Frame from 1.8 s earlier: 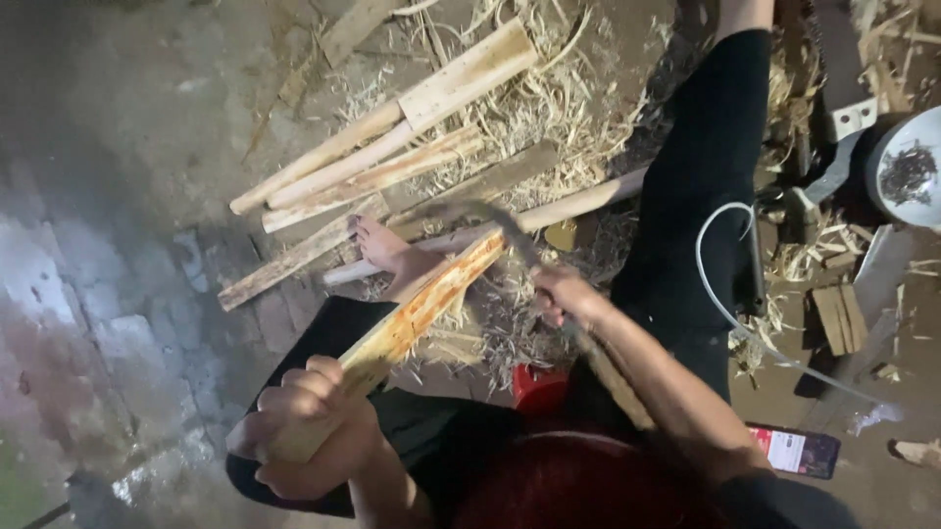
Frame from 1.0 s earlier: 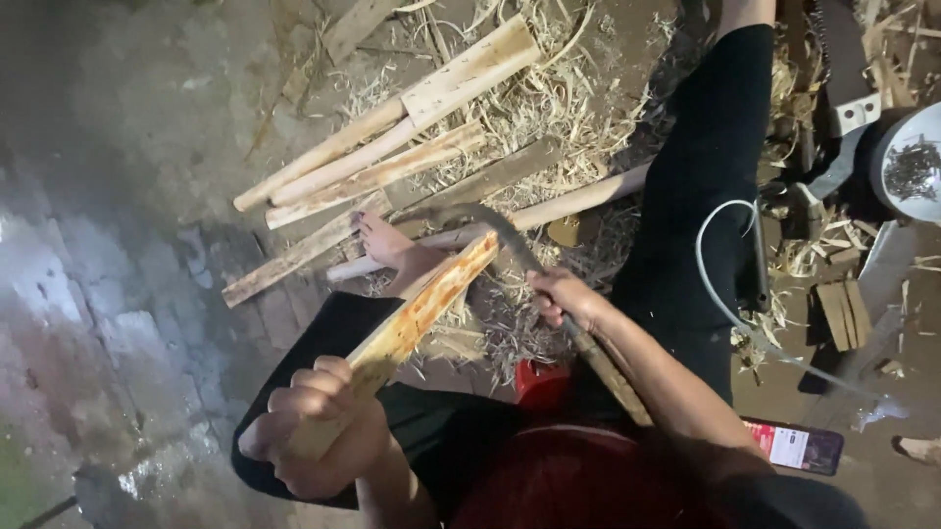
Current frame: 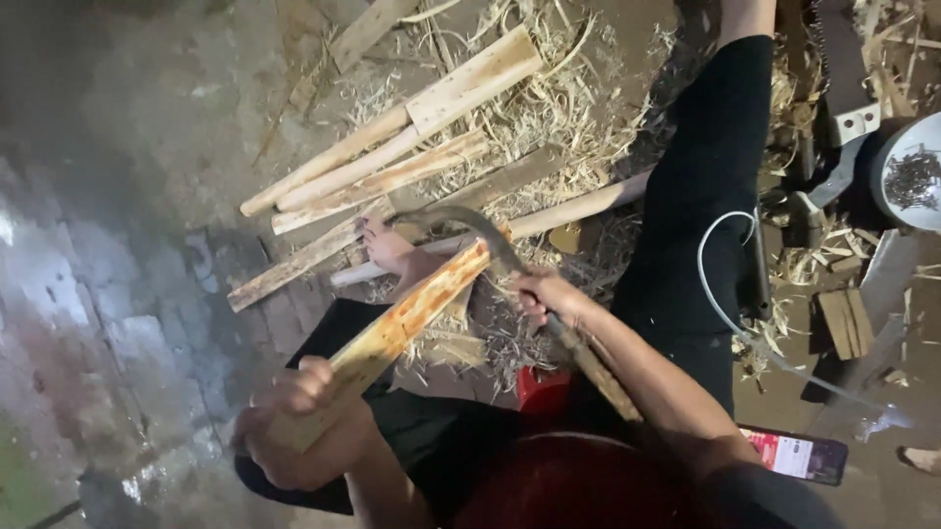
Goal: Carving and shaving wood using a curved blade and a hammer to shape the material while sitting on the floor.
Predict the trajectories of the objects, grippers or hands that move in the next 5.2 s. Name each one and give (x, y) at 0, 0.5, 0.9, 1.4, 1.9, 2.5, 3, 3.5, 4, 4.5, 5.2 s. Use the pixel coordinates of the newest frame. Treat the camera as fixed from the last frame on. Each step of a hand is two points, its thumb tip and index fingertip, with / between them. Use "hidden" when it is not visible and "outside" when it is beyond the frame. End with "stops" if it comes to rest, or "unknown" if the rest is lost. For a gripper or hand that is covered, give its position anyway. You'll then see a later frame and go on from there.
flat wooden slat with orange face: (391, 332) (391, 334) (389, 331) (380, 336) (382, 332) (377, 330) (374, 325) (363, 336) (357, 337) (349, 334) (349, 336)
curved sickle blade with long wooden handle: (544, 310) (546, 308) (537, 313) (528, 320) (532, 318) (535, 309) (509, 322) (509, 323) (495, 324) (499, 315) (475, 334)
left hand: (268, 429)/(268, 415) (260, 429)/(257, 419) (261, 428)/(256, 419) (264, 430)/(264, 425) (258, 429)/(258, 421) (263, 433)/(249, 428) (256, 425)/(243, 417) (256, 426)/(250, 419) (256, 437)/(240, 425) (262, 438)/(248, 431) (260, 447)/(250, 437)
right hand: (512, 275)/(518, 283) (514, 271)/(517, 280) (509, 278)/(508, 284) (498, 286)/(492, 289) (502, 286)/(508, 294) (499, 283)/(500, 290) (479, 296)/(485, 309) (487, 291)/(488, 300) (474, 295)/(473, 302) (479, 293)/(484, 303) (457, 313)/(469, 323)

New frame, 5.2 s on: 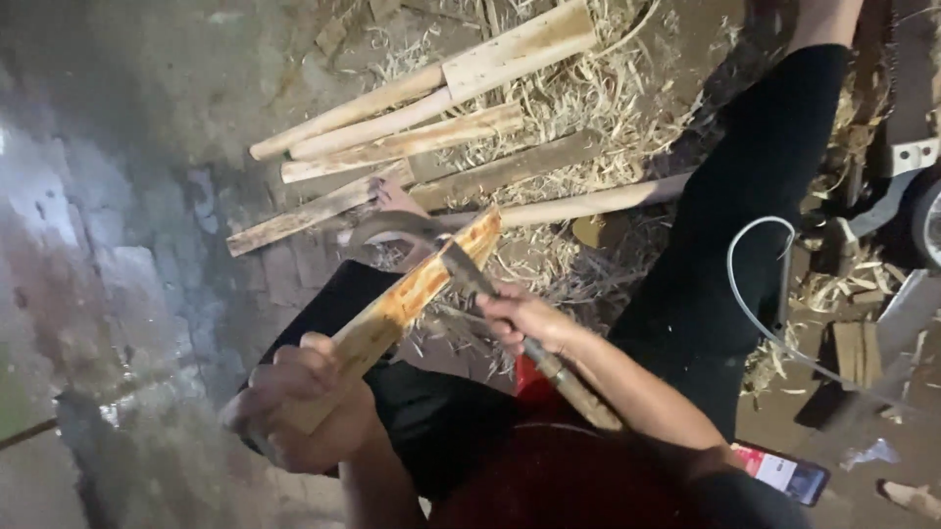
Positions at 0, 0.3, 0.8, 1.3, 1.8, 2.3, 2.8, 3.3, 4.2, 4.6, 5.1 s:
flat wooden slat with orange face: (390, 316) (393, 316) (383, 323) (375, 335) (472, 291) (647, 214) (629, 211) (600, 239) (493, 326) (385, 383) (389, 356)
curved sickle blade with long wooden handle: (513, 329) (515, 335) (560, 307) (606, 311) (598, 384) (598, 384) (598, 384) (598, 384) (598, 384) (610, 329) (608, 321)
left hand: (287, 421)/(278, 409) (293, 414)/(282, 409) (276, 415)/(277, 400) (274, 443)/(284, 378) (302, 412)/(284, 326) outside outside (551, 391)/(517, 339) (395, 441)/(351, 415) (253, 455)/(248, 477) (257, 435)/(273, 420)
right hand: (486, 301)/(497, 313) (482, 302)/(491, 309) (533, 262)/(537, 272) (590, 257)/(602, 260) (519, 342)/(525, 316) (560, 291)/(568, 274) (564, 278)/(576, 266) (564, 272)/(568, 266) (531, 270)/(525, 267) (577, 273)/(593, 262) (588, 253)/(582, 266)

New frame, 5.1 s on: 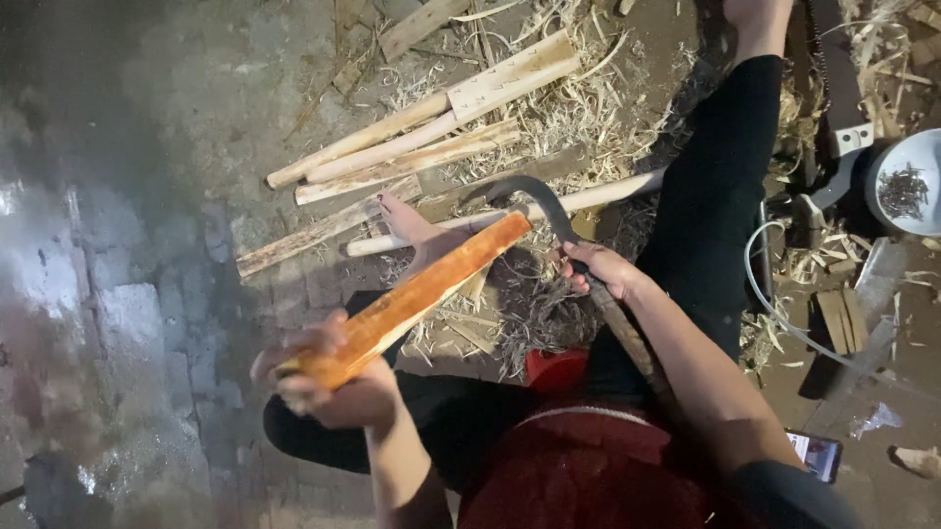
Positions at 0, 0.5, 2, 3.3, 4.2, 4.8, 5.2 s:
flat wooden slat with orange face: (410, 298) (449, 311) (449, 268) (436, 263) (439, 266) stops
curved sickle blade with long wooden handle: (593, 284) (610, 315) (536, 344) (524, 328) (568, 299) (575, 275) (574, 281)
left hand: (295, 373)/(309, 359) (380, 366)/(368, 331) (298, 344)/(342, 339) (303, 326)/(338, 327) (309, 326)/(333, 330) (299, 333)/(330, 342) (302, 338)/(328, 337)
right hand: (565, 242)/(562, 256) (577, 255)/(581, 270) (519, 334)/(519, 337) (514, 317)/(522, 333) (545, 277)/(550, 298) (556, 258)/(561, 281) (549, 262)/(564, 271)

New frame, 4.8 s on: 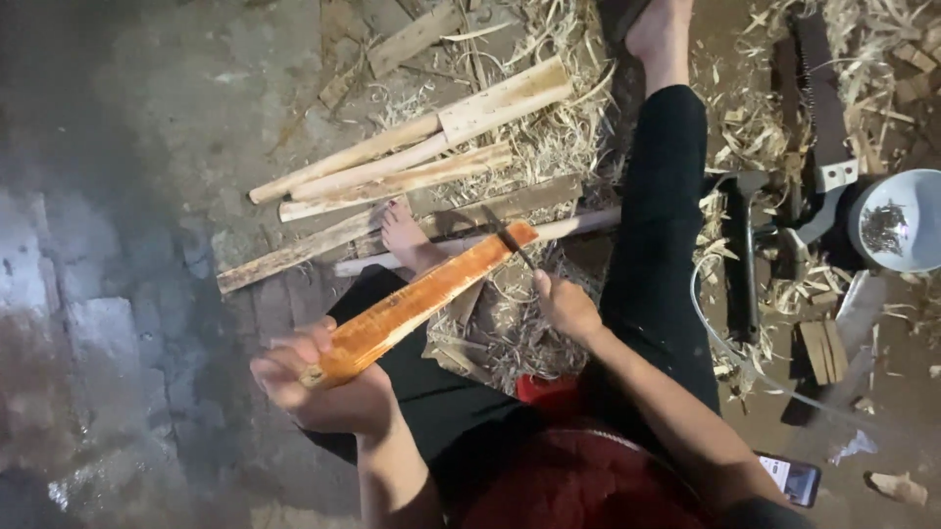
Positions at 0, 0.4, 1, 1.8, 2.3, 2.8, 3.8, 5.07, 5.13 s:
flat wooden slat with orange face: (421, 301) (417, 306) (416, 303) (390, 283) (414, 300) (423, 303) stops
curved sickle blade with long wooden handle: (557, 301) (557, 306) (595, 291) (587, 282) stops
small olive-brown piece of sandpaper: hidden hidden hidden (577, 218) (511, 243) (504, 247) (489, 254) (408, 290) (397, 306)
left hand: (273, 367)/(305, 376) (276, 372)/(304, 372) (258, 388)/(303, 399) (244, 367)/(283, 376) (275, 364)/(310, 382) (283, 370)/(311, 383) (275, 367)/(304, 382) stops
right hand: (540, 283)/(544, 304) (533, 285)/(548, 294) (587, 240)/(583, 246) (584, 219)/(589, 214) (508, 257)/(513, 238) (504, 262)/(499, 261) (497, 269)/(480, 275) (444, 298)/(420, 298) (410, 341)/(405, 331)

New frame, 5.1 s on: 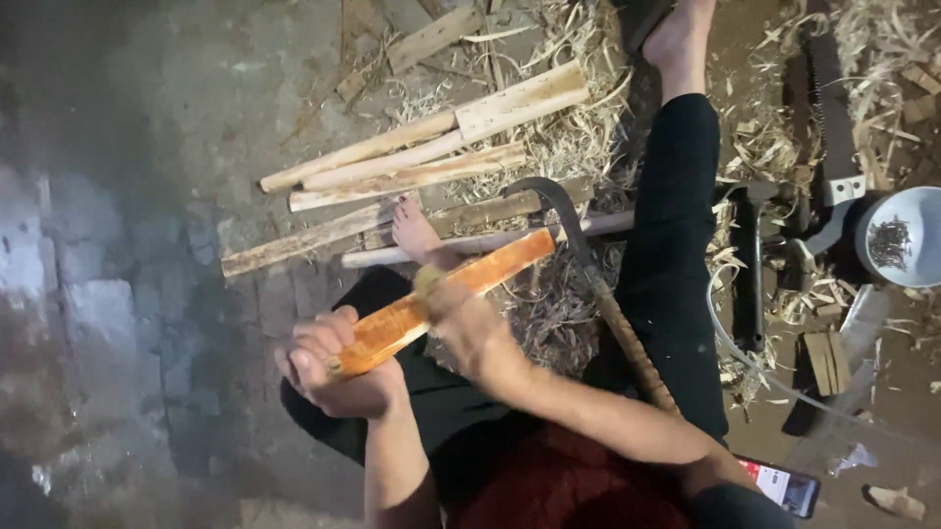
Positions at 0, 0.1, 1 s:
flat wooden slat with orange face: (440, 301) (446, 299) (451, 327)
small olive-brown piece of sandpaper: (429, 284) (419, 298) (499, 282)
left hand: (296, 351)/(326, 371) (302, 347)/(331, 369) (339, 348)/(357, 366)
right hand: (466, 292)/(441, 292) (431, 334)/(426, 324) (495, 310)/(491, 304)

